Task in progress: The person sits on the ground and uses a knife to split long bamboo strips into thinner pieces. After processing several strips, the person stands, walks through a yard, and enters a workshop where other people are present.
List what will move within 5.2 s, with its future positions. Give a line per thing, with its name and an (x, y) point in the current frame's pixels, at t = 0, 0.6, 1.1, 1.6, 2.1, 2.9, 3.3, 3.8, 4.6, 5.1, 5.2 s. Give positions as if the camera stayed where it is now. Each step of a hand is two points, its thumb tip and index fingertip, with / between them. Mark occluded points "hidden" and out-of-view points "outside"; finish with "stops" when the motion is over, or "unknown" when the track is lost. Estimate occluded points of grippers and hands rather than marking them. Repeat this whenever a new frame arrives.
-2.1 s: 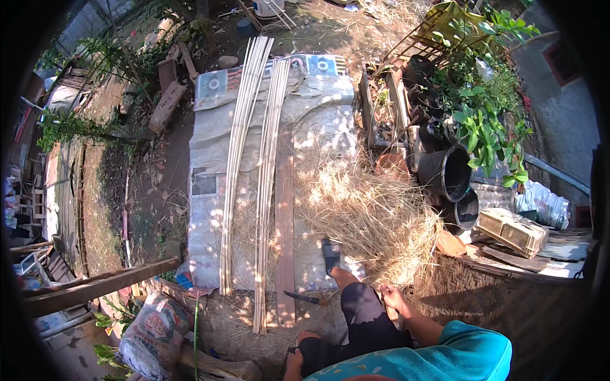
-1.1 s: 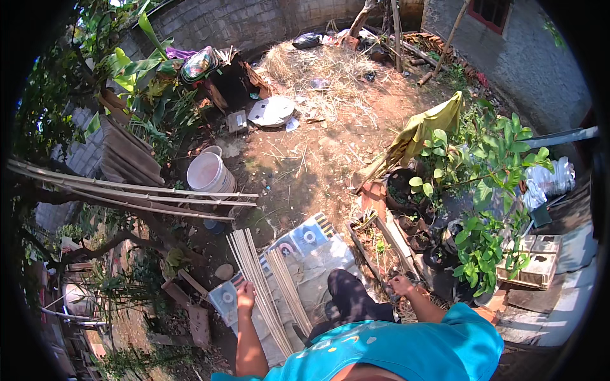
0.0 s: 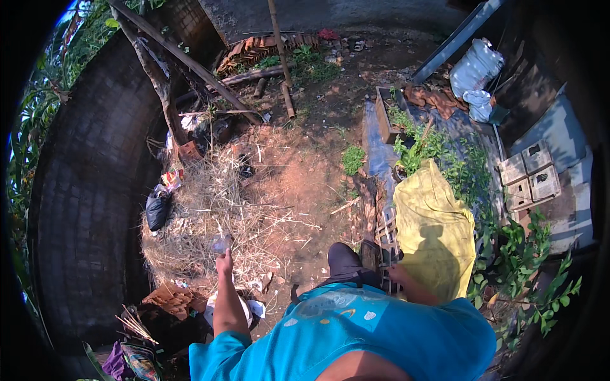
left hand: (226, 249)/(228, 256) (273, 158)/(272, 165) (336, 12)/(336, 15) outside outside (497, 2)/(499, 3) (518, 11)/(519, 14) (522, 22)/(522, 22) (514, 17)/(514, 18) (499, 5)/(498, 4) (496, 4)/(494, 3)
right hand: (384, 269)/(386, 273) (370, 107)/(371, 109) (385, 117)/(386, 121) (421, 37)/(421, 40) (439, 56)/(436, 58) (506, 45)/(507, 48) (511, 66)/(510, 67) (536, 64)/(535, 64) (523, 51)/(524, 53) (510, 30)/(510, 31) (509, 32)/(509, 34)

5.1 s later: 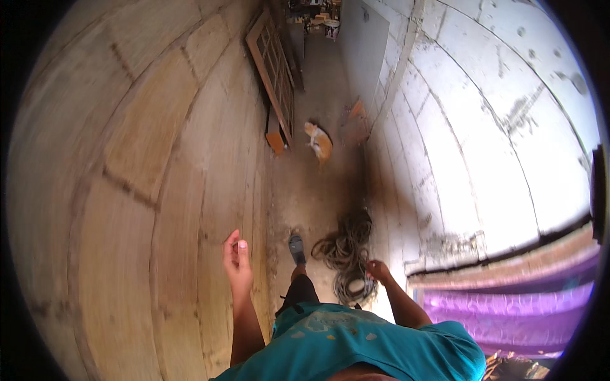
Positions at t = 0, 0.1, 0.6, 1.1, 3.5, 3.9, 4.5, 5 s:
left hand: (244, 241)/(239, 231) (248, 208)/(245, 202) (306, 90)/(303, 86) (284, 130)/(281, 138) unknown
right hand: (367, 263)/(367, 265) (363, 264)/(367, 264) (367, 201)/(366, 206) (372, 129)/(374, 132) (338, 31)/(338, 34) outside/(335, 2) outside outside

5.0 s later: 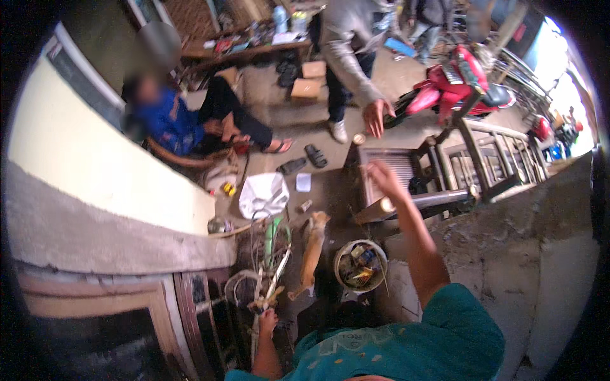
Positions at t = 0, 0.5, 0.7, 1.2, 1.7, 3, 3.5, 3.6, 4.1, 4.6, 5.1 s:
left hand: (272, 310)/(274, 311) (261, 281)/(265, 287) (254, 273)/(258, 282) (249, 249)/(251, 254) (244, 205)/(248, 214) (256, 107)/(260, 120) (281, 146)/(289, 155) (290, 145)/(298, 155) (303, 96)/(305, 104) (303, 127)/(308, 133) (284, 101)/(288, 105)
right hand: (364, 171)/(362, 172) (348, 226)/(330, 232) (365, 183)/(353, 189) (360, 180)/(347, 185) (475, 113)/(454, 110) (331, 90)/(335, 97) (296, 72)/(305, 77) (292, 68)/(300, 73) (302, 51)/(312, 55) (323, 75)/(330, 79) (330, 76)/(337, 80)

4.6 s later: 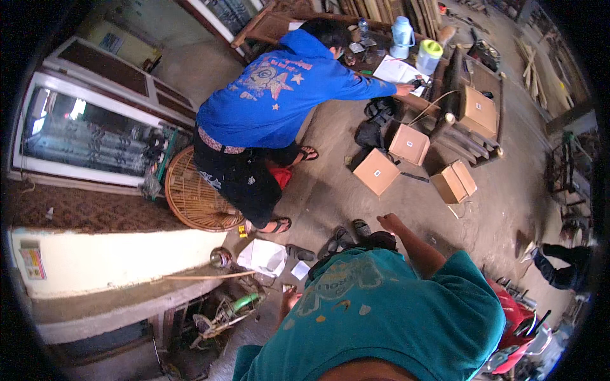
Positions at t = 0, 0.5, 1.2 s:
left hand: (295, 286)/(299, 290) (294, 248)/(298, 251) (308, 275)/(312, 277)
right hand: (374, 221)/(382, 226) (388, 217)/(394, 223) (373, 201)/(382, 207)

